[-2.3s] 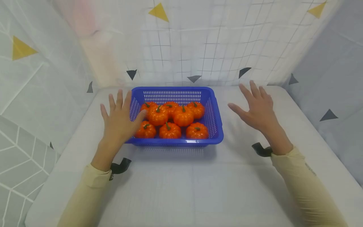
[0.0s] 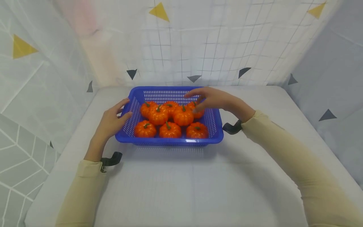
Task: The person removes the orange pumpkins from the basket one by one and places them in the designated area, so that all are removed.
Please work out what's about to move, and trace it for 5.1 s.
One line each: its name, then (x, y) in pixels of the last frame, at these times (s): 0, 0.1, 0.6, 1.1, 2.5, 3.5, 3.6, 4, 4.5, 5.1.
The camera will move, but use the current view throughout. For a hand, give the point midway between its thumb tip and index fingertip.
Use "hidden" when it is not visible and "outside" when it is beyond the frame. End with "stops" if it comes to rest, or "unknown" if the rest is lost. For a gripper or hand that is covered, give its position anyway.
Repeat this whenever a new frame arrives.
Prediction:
small orange pumpkin: (183, 116) (183, 116) (183, 116) (183, 117) (186, 110) (195, 101) (196, 100) (203, 97) (213, 93) (224, 90)
right hand: (192, 105) (191, 105) (188, 110) (186, 114) (189, 108) (199, 99) (200, 98) (206, 95) (217, 91) (228, 88)

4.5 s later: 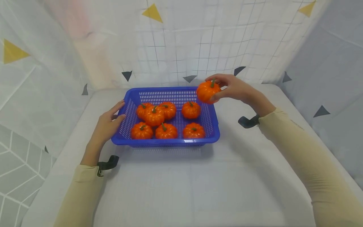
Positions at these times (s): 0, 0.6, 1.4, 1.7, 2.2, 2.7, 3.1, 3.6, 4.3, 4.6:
small orange pumpkin: (208, 92) (219, 89) (226, 91) (225, 93) (226, 95) (227, 97) (225, 100) (225, 102) stops
right hand: (212, 91) (223, 87) (230, 88) (230, 90) (230, 92) (230, 95) (229, 97) (227, 100) (227, 99) (230, 95)

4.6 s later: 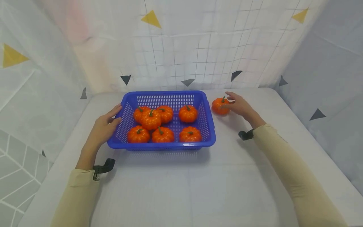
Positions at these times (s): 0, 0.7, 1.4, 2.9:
right hand: (227, 99) (225, 88) (214, 88) (184, 89)

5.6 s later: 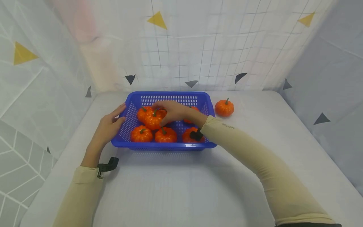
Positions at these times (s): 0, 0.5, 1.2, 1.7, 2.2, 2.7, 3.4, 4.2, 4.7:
small orange pumpkin: (153, 120) (154, 119) (156, 115) (160, 112) (165, 110) (171, 105) (183, 101) (204, 97) (213, 99)
right hand: (159, 116) (158, 117) (159, 114) (163, 110) (168, 108) (174, 104) (186, 99) (208, 94) (217, 96)

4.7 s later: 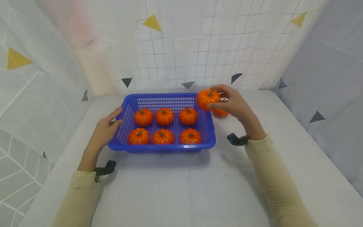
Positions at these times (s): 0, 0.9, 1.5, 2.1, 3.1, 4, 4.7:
small orange pumpkin: (209, 100) (223, 95) (233, 94) (238, 96) (242, 103) (242, 108) (242, 107)
right hand: (213, 97) (228, 92) (237, 90) (243, 92) (248, 100) (248, 105) (246, 105)

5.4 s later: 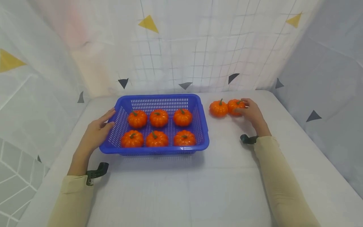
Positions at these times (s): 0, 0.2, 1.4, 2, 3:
right hand: (242, 104) (243, 103) (242, 89) (229, 85) (202, 86)

